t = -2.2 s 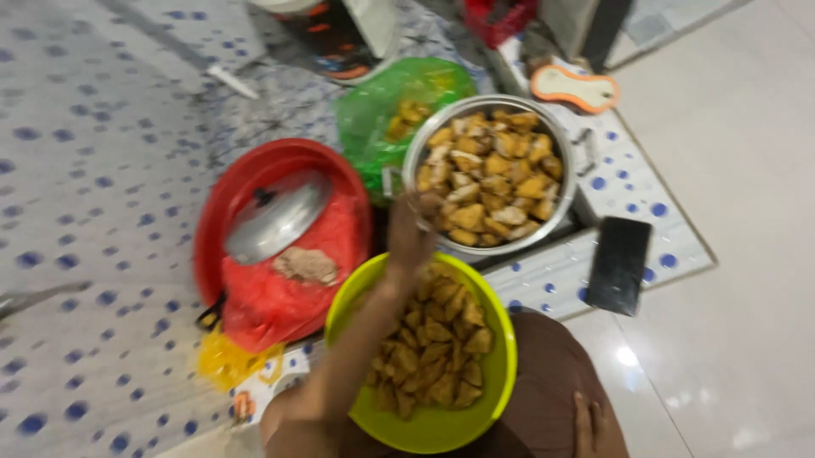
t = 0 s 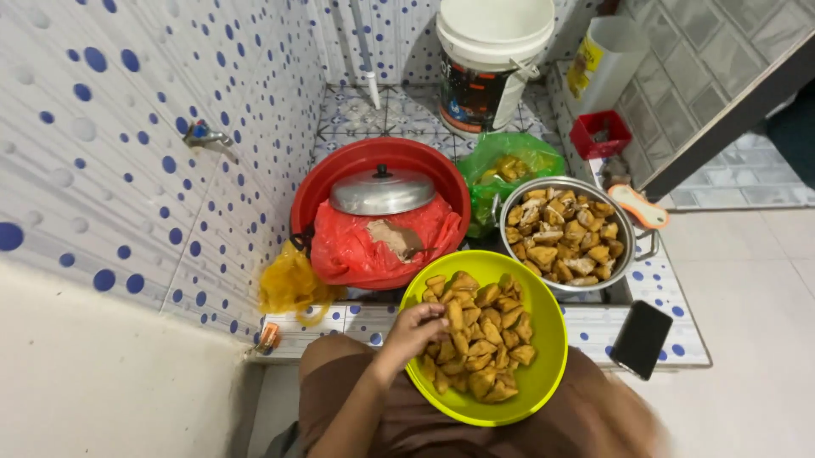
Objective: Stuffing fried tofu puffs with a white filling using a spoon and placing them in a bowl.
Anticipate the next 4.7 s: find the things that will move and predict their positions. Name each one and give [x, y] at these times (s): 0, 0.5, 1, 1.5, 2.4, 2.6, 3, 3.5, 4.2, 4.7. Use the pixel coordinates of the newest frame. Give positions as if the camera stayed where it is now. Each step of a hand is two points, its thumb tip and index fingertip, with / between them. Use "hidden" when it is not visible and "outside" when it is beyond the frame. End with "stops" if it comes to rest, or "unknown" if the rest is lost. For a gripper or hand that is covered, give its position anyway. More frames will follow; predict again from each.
metal spoon: [418, 249] [418, 249] [418, 249] [418, 249] [418, 249] [418, 249] [418, 249] [425, 253] [424, 248] [467, 289]
fried tofu puff: [455, 314] [495, 332] [485, 347] [484, 348] [467, 341] [464, 339] [452, 332] [445, 327] [439, 324] [438, 321]
left hand: [446, 323]/[446, 309] [491, 346]/[484, 324] [482, 361]/[478, 342] [477, 352]/[474, 339] [460, 338]/[464, 330] [455, 340]/[455, 336] [447, 334]/[449, 329] [439, 331]/[439, 325] [434, 329]/[433, 322] [430, 322]/[433, 318]

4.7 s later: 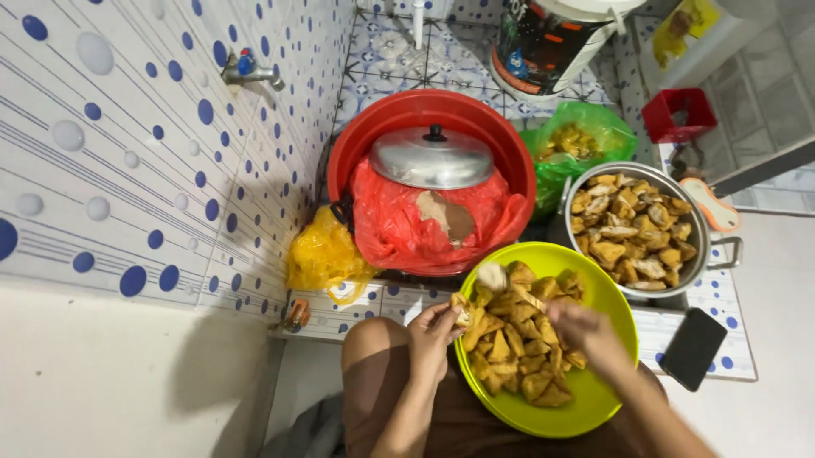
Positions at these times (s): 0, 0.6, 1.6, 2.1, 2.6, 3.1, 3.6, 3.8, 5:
metal spoon: [514, 289] [517, 359] [541, 374] [555, 375] [546, 396] [559, 388] [566, 388] [570, 388] [608, 382]
fried tofu puff: [462, 312] [490, 341] [502, 344] [510, 342] [509, 343] [514, 354] [513, 366] [511, 369] [584, 253]
left hand: [454, 311]/[456, 306] [480, 336]/[484, 336] [484, 342]/[491, 339] [497, 344]/[495, 323] [501, 351]/[495, 328] [506, 356]/[503, 333] [505, 363]/[503, 344] [499, 368]/[500, 351] [591, 247]/[584, 242]
right hand: [549, 308]/[540, 303] [538, 398]/[533, 375] [587, 432]/[574, 403] [603, 430]/[589, 409] [594, 443]/[575, 426] [605, 437]/[585, 418] [612, 440]/[595, 416] [624, 442]/[611, 414] [607, 429]/[604, 420]

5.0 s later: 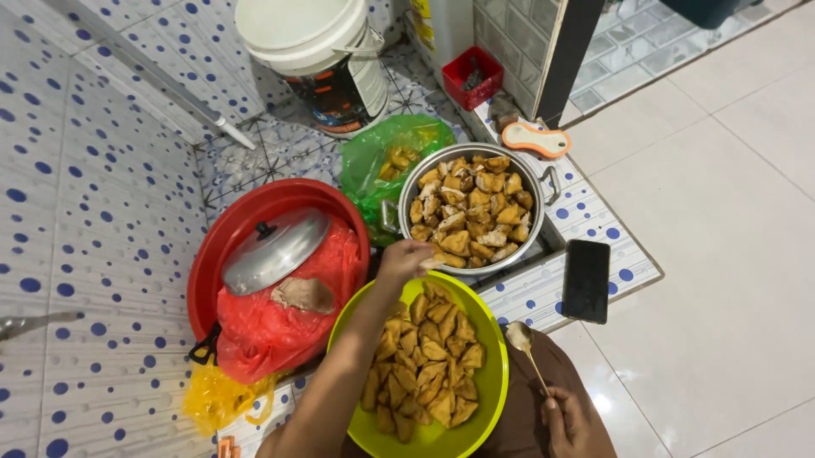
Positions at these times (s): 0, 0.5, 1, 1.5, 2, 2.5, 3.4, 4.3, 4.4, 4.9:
metal spoon: [528, 356] [527, 361] [559, 362] [548, 367] [474, 368] [425, 384] [422, 385] [346, 360] [314, 339] [309, 307]
fried tofu puff: [432, 261] [441, 229] hidden hidden hidden hidden hidden hidden hidden hidden
fried tofu puff: hidden hidden hidden hidden [383, 407] [412, 435] [418, 441] [360, 423] [354, 421] [353, 416]
left hand: [430, 253]/[429, 250] [455, 226]/[432, 220] [403, 307]/[403, 300] [383, 394]/[392, 379] [391, 407]/[380, 394] outside/[411, 429] [408, 443]/[412, 431] [357, 430]/[357, 417] [354, 428]/[351, 414] [353, 424]/[350, 411]
right hand: [550, 403]/[546, 394] [550, 409]/[546, 398] [562, 410]/[556, 403] [546, 418]/[538, 404] [467, 432]/[466, 418] [421, 445]/[424, 436] [432, 443]/[429, 429] [370, 378]/[367, 363] [362, 348]/[354, 340] [327, 306]/[325, 303]

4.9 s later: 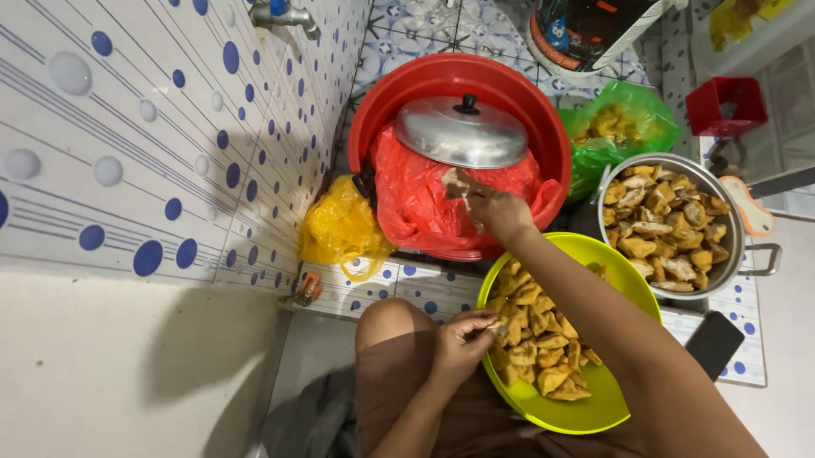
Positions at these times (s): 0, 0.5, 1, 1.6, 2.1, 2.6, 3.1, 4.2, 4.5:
metal spoon: [463, 195] [464, 192] [492, 213] [533, 309] [536, 351] [542, 369] [546, 376] [554, 395] [575, 395]
fried tofu puff: [497, 327] [495, 327] [497, 323] [492, 318] [510, 339] [521, 353] [510, 348] [518, 362] [510, 353]
left hand: [493, 334]/[494, 320] [494, 330]/[494, 319] [494, 329]/[494, 316] [482, 322]/[487, 311] [497, 338]/[503, 335] [505, 347]/[514, 346] [492, 346]/[503, 340] [507, 365]/[511, 342] [500, 357]/[503, 333]
right hand: [483, 206]/[481, 202] [487, 213]/[453, 176] [523, 217]/[524, 215] [573, 334]/[558, 325] [563, 396]/[559, 372] [570, 425]/[564, 397] [579, 437]/[570, 405] [596, 445]/[580, 422] [618, 452]/[601, 427]

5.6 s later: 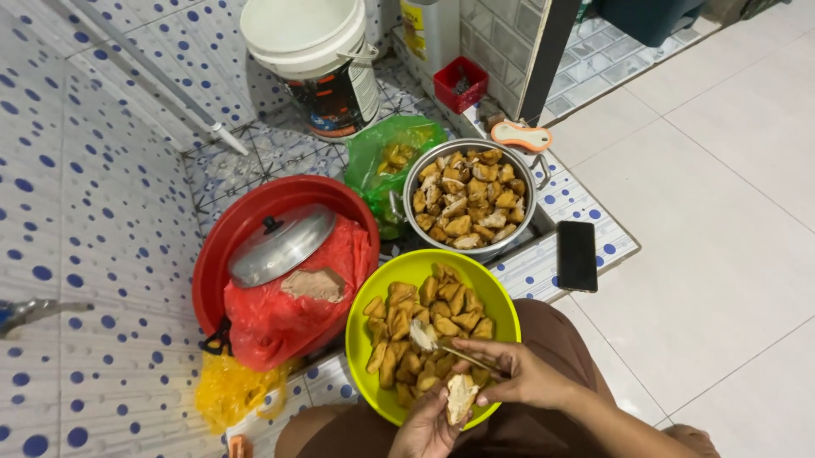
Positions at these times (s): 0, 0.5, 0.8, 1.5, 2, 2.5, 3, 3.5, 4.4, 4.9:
metal spoon: [443, 346] [454, 309] [515, 172] [521, 276] [501, 319] [439, 343] [435, 348] [442, 349] [375, 333] [294, 301]
fried tofu puff: [460, 398] [475, 352] [510, 200] hidden hidden hidden hidden hidden hidden hidden
fried tofu puff: hidden hidden hidden hidden hidden [442, 386] [443, 398] [445, 403] [395, 384] [388, 381]
lime green plastic bowl: [433, 340] [433, 340] [433, 340] [434, 355] [415, 351] stops
left hand: [443, 395]/[460, 379] [442, 368]/[482, 367] [434, 371]/[454, 362] [356, 365]/[351, 351] [385, 348]/[382, 335] [449, 409]/[435, 380] [436, 405]/[439, 378] [437, 408]/[437, 396] [393, 396]/[392, 387] [386, 395]/[385, 384]
right hand: [483, 403]/[454, 343] [490, 352]/[473, 311] [512, 210]/[524, 180] [519, 317]/[521, 314] [497, 367]/[500, 362] [447, 398]/[450, 387] [462, 401]/[454, 392] [463, 399]/[456, 393] [401, 352]/[401, 342] [304, 308]/[296, 293]

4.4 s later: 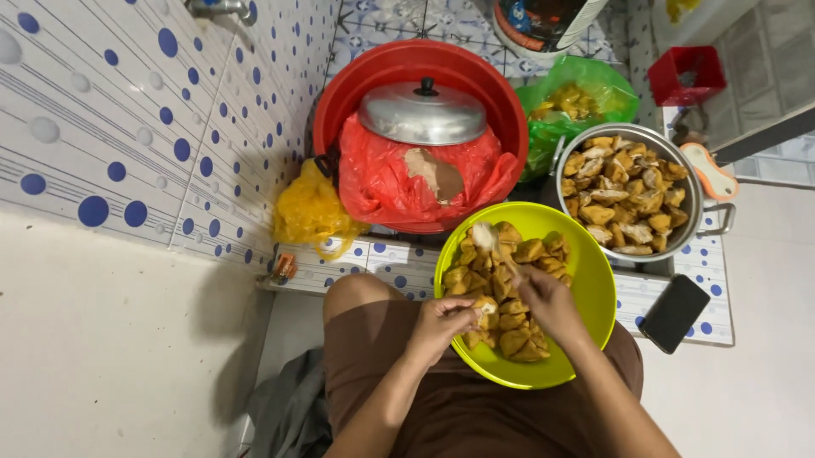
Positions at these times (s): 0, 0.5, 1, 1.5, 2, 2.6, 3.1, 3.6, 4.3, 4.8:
metal spoon: [498, 253] [430, 169] [425, 169] [429, 168] [491, 202] [498, 303] [508, 312] [513, 321] [530, 331] [535, 348]
fried tofu puff: [484, 307] [474, 298] [473, 294] [468, 292] [454, 280] [478, 292] [484, 301] [481, 306] [486, 297] [484, 301]
left hand: [479, 315]/[476, 306] [468, 309]/[469, 298] [464, 306]/[464, 294] [461, 304]/[463, 294] [447, 286]/[451, 273] [464, 293]/[470, 290] [469, 299]/[477, 298] [464, 303]/[474, 307] [477, 309]/[477, 287] [474, 309]/[472, 290]
right hand: [515, 286]/[514, 278] [437, 182]/[435, 162] [443, 183]/[436, 170] [451, 180]/[449, 172] [526, 224]/[517, 223] [526, 342]/[519, 319] [541, 365]/[531, 329] [558, 373]/[545, 338] [567, 374]/[558, 354] [575, 386]/[559, 370]

